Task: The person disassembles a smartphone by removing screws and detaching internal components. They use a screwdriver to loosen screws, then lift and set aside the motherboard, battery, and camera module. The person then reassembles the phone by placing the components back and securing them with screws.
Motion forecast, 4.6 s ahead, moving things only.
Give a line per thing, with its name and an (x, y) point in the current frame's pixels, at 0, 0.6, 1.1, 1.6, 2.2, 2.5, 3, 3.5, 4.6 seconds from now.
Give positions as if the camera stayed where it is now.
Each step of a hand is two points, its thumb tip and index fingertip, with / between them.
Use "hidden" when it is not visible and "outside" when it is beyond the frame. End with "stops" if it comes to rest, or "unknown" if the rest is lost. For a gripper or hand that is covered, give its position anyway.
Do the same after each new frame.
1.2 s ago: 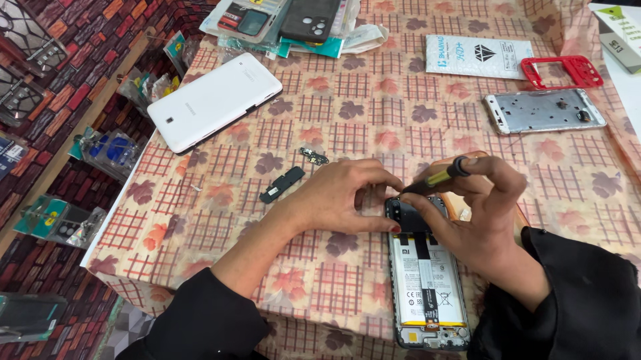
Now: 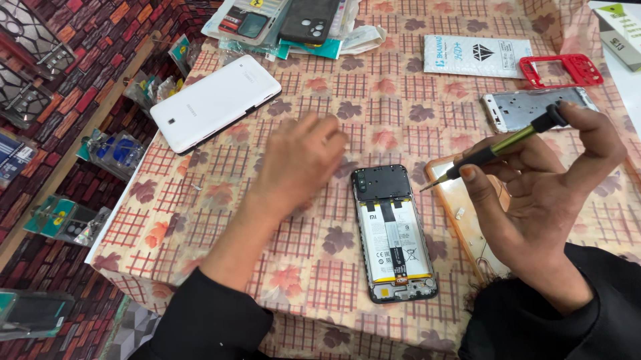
black and yellow screwdriver: (496, 150) (421, 211) (424, 201) (426, 203) (459, 176) (454, 181) (442, 188) (441, 188) (435, 193)
small circuit board: hidden hidden (331, 147) (371, 198) (414, 289) stops
left hand: (351, 167)/(342, 147) (307, 159)/(295, 151) (335, 150)/(326, 143) (382, 205)/(383, 193) (401, 303)/(404, 292) (415, 311)/(410, 306) (412, 309)/(410, 301) (405, 314)/(408, 301) (404, 313)/(405, 301)
right hand: (473, 168)/(551, 117) (425, 237)/(438, 177) (415, 211)/(455, 194) (414, 210)/(453, 198) (443, 193)/(496, 156) (441, 196)/(489, 162) (432, 202)/(474, 165) (431, 204)/(472, 167) (426, 207)/(467, 172)

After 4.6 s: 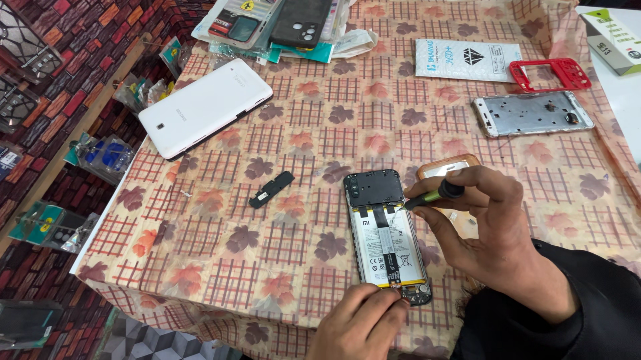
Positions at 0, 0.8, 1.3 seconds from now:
black plastic speaker module: (270, 190) (270, 190) (311, 239)
left hand: (399, 317)/(399, 304) (289, 239)/(262, 197) (290, 261)/(287, 256)

